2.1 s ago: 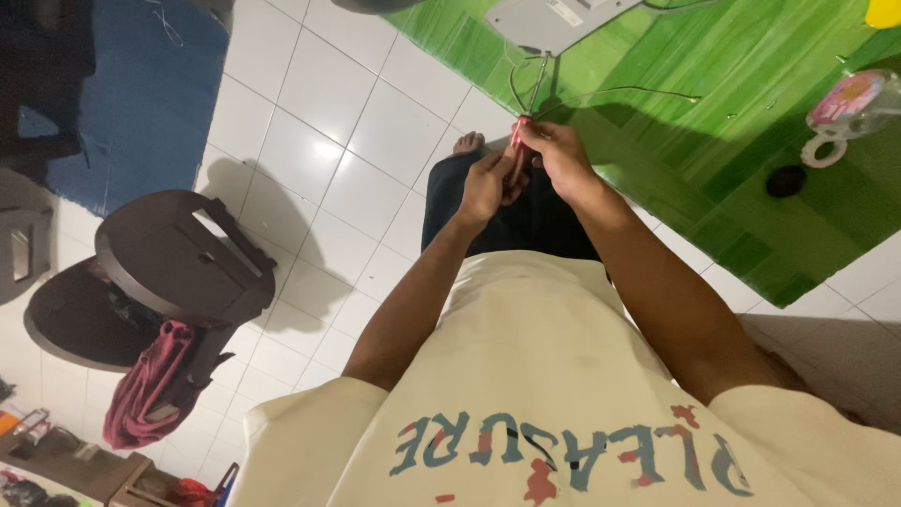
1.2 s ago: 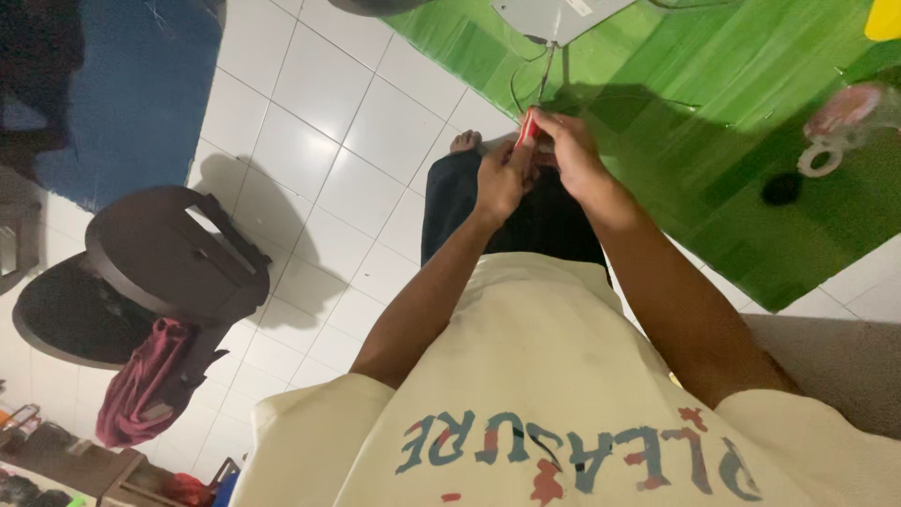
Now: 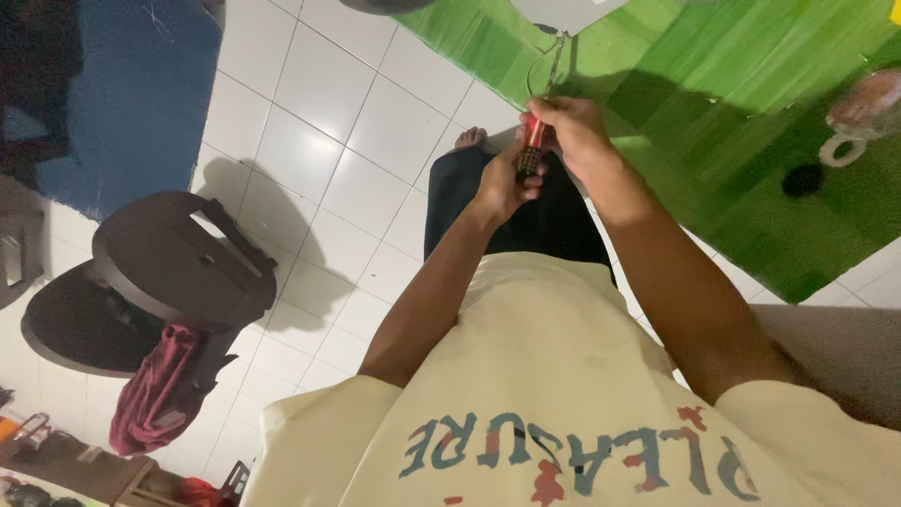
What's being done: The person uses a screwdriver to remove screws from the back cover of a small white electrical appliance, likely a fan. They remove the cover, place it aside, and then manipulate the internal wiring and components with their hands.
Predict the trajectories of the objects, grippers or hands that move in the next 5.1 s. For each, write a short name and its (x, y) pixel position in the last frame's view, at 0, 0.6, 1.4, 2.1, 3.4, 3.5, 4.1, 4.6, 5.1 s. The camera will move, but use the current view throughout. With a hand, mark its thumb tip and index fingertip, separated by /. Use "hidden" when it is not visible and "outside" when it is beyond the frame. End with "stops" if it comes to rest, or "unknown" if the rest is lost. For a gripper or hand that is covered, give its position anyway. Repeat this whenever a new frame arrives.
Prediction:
red-handled screwdriver: (538, 121) (543, 117) (538, 106) (531, 113) (523, 110) (525, 95) (520, 85) (523, 75) (523, 73)
left hand: (529, 132)/(539, 152) (530, 131)/(528, 143) (525, 121)/(533, 138) (518, 123)/(528, 144) (508, 120)/(515, 139) (513, 105)/(520, 127) (509, 100)/(516, 115) (510, 92)/(519, 107) (510, 89)/(520, 105)
right hand: (536, 101)/(529, 108) (538, 98)/(541, 107) (542, 96)/(536, 109) (566, 67)/(561, 82) (655, 45)/(660, 43) (596, 68)/(591, 74) (516, 87)/(513, 87) (518, 79)/(515, 72) (516, 73)/(515, 65)

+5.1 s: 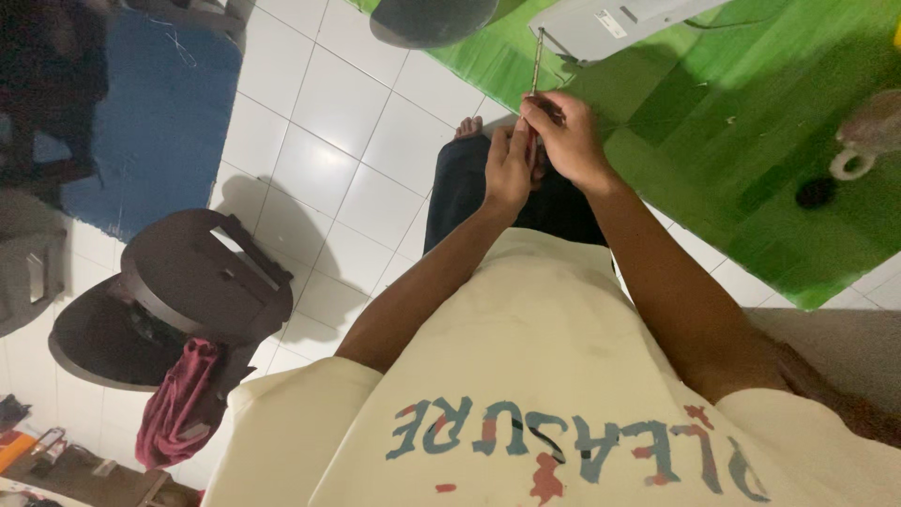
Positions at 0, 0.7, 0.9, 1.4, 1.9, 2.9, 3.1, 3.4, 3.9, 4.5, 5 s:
red-handled screwdriver: (532, 107) (529, 107) (530, 106) (531, 107) (526, 111) (529, 109) (530, 107) (536, 97) (532, 100) (518, 96) (506, 102)
left hand: (520, 121)/(529, 136) (514, 124)/(523, 144) (514, 124)/(523, 144) (516, 124)/(523, 144) (506, 120)/(533, 139) (513, 115)/(534, 136) (536, 125)/(525, 140) (533, 101)/(544, 136) (518, 94)/(532, 133) (511, 98)/(519, 136) (505, 125)/(499, 135)
right hand: (526, 108)/(525, 100) (520, 112)/(523, 107) (520, 112)/(521, 108) (522, 113)/(522, 109) (532, 104)/(521, 112) (535, 95)/(521, 107) (536, 94)/(526, 105) (537, 79)/(538, 98) (535, 80)/(530, 95) (528, 83)/(520, 106) (513, 85)/(510, 107)

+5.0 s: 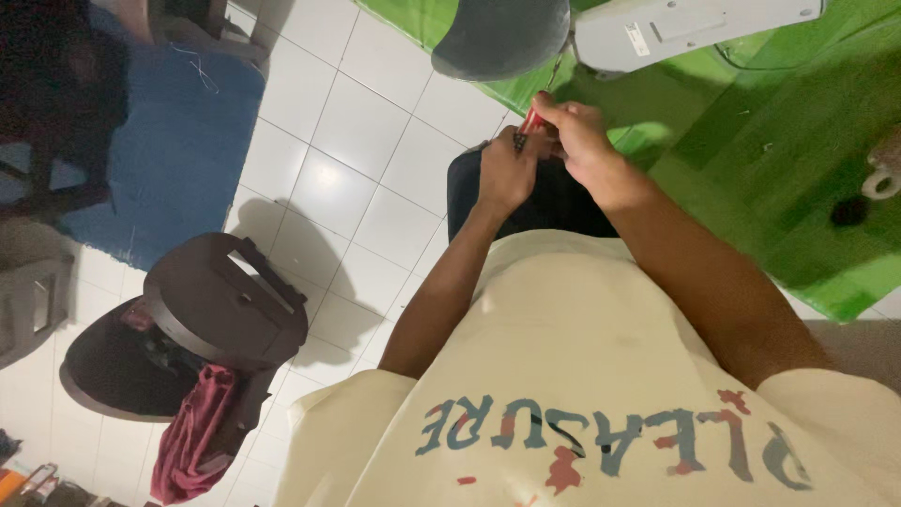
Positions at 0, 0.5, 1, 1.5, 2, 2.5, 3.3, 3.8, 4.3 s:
red-handled screwdriver: (536, 113) (558, 131) (576, 137) (581, 139) (575, 138) (572, 137) (569, 137) (568, 137) (544, 145)
left hand: (536, 133)/(528, 144) (547, 133)/(554, 165) (560, 143)/(580, 163) (565, 146)/(591, 169) (570, 144)/(584, 168) (557, 140)/(578, 164) (548, 133)/(576, 161) (557, 133)/(577, 163) (536, 141)/(552, 170)
right hand: (543, 96)/(539, 117) (562, 114)/(555, 125) (578, 126)/(559, 139) (585, 124)/(568, 139) (574, 122)/(567, 137) (575, 124)/(561, 144) (574, 129)/(562, 151) (583, 111)/(576, 135) (582, 61)/(586, 76)

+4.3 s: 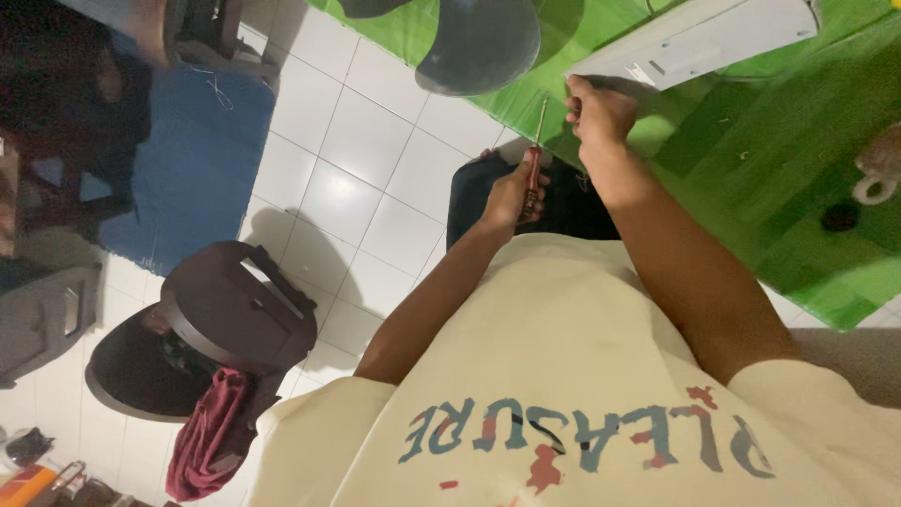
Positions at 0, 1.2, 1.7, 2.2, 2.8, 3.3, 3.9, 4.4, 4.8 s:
red-handled screwdriver: (535, 158) (503, 170) (512, 171) (578, 156) (587, 148) (587, 148) (577, 148) (561, 139) (553, 152)
left hand: (527, 154)/(544, 183) (497, 171)/(509, 196) (509, 170)/(517, 202) (571, 155)/(581, 186) (580, 148)/(595, 178) (578, 145)/(596, 174) (584, 158)/(565, 167) (563, 151)/(566, 159) (551, 163)/(556, 170)
right hand: (571, 78)/(575, 92) (601, 81)/(611, 84) (604, 90)/(611, 92) (584, 130)/(573, 132) (589, 121)/(577, 123) (586, 117)/(575, 121) (568, 132)/(570, 147) (572, 116)/(575, 133) (596, 75)/(594, 86)

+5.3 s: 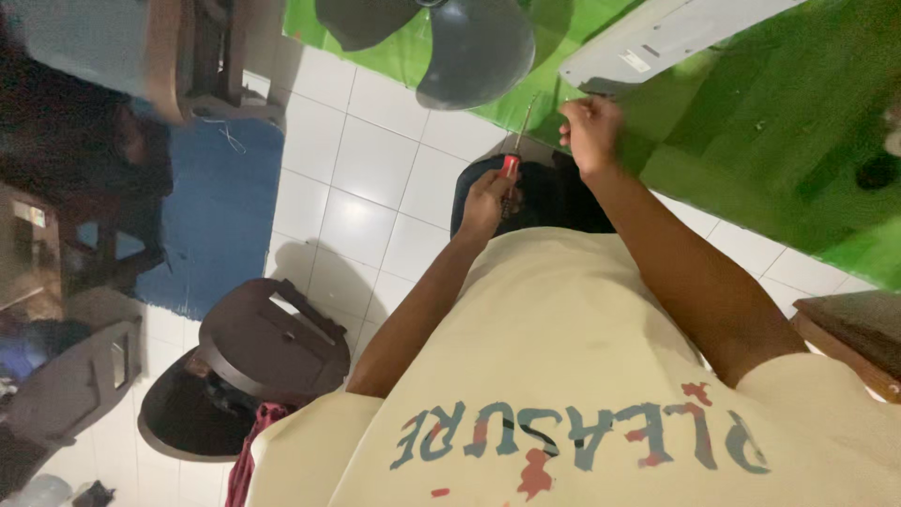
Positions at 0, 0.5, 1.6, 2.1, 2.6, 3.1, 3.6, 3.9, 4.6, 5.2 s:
red-handled screwdriver: (511, 163) (549, 130) (572, 43) (693, 16) (806, 33) (723, 88) (655, 117) (648, 121) (625, 132) (630, 125)
grey fan base cover plate: (669, 37) (669, 37) (705, 36) (817, 15) outside outside outside outside outside outside
left hand: (510, 175)/(518, 180) (570, 141)/(563, 158) (606, 78)/(593, 63) (726, 86)/(735, 42) (841, 55)/(853, 29) (759, 87)/(745, 89) (681, 114)/(677, 115) (675, 117)/(670, 118) (651, 133)/(647, 132) (653, 129)/(653, 128)
right hand: (571, 105)/(570, 110) (762, 100)/(759, 109) (687, 66)/(713, 56) (717, 115)/(774, 86) (847, 155)/outside outside outside outside (736, 97)/(736, 92) (866, 140)/(880, 133)

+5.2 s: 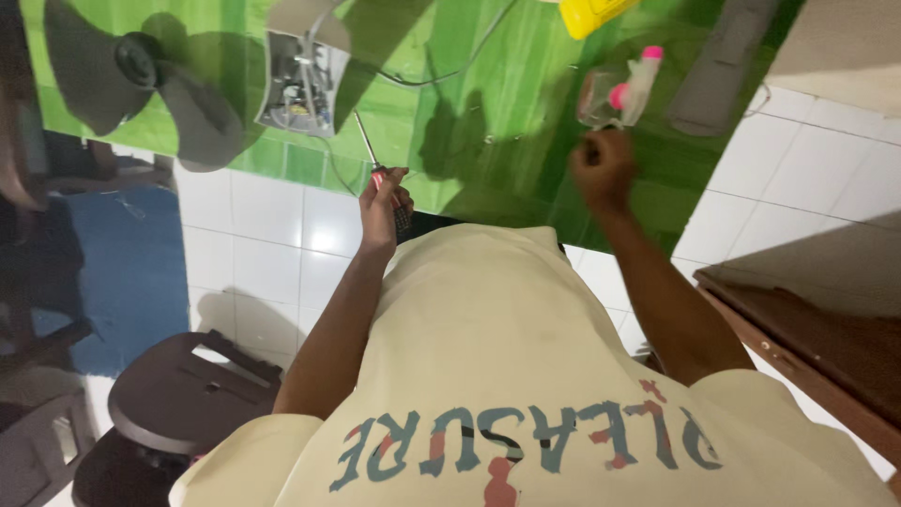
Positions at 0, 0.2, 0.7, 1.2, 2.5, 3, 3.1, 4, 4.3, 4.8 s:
red-handled screwdriver: (379, 175) (386, 176) (388, 179) (366, 178) (399, 171) stops
left hand: (397, 175)/(405, 172) (401, 175)/(409, 173) (404, 176)/(409, 177) (384, 180)/(391, 182) (411, 176)/(420, 177) (415, 177)/(422, 178) stops
right hand: (585, 145)/(590, 139) (670, 114)/(676, 111) (556, 147)/(559, 142) (440, 73)/(439, 66) (667, 107)/(672, 102) (622, 119)/(625, 126) (567, 141)/(573, 142) (609, 155)/(613, 147) (667, 127)/(677, 111) (523, 150)/(522, 134)

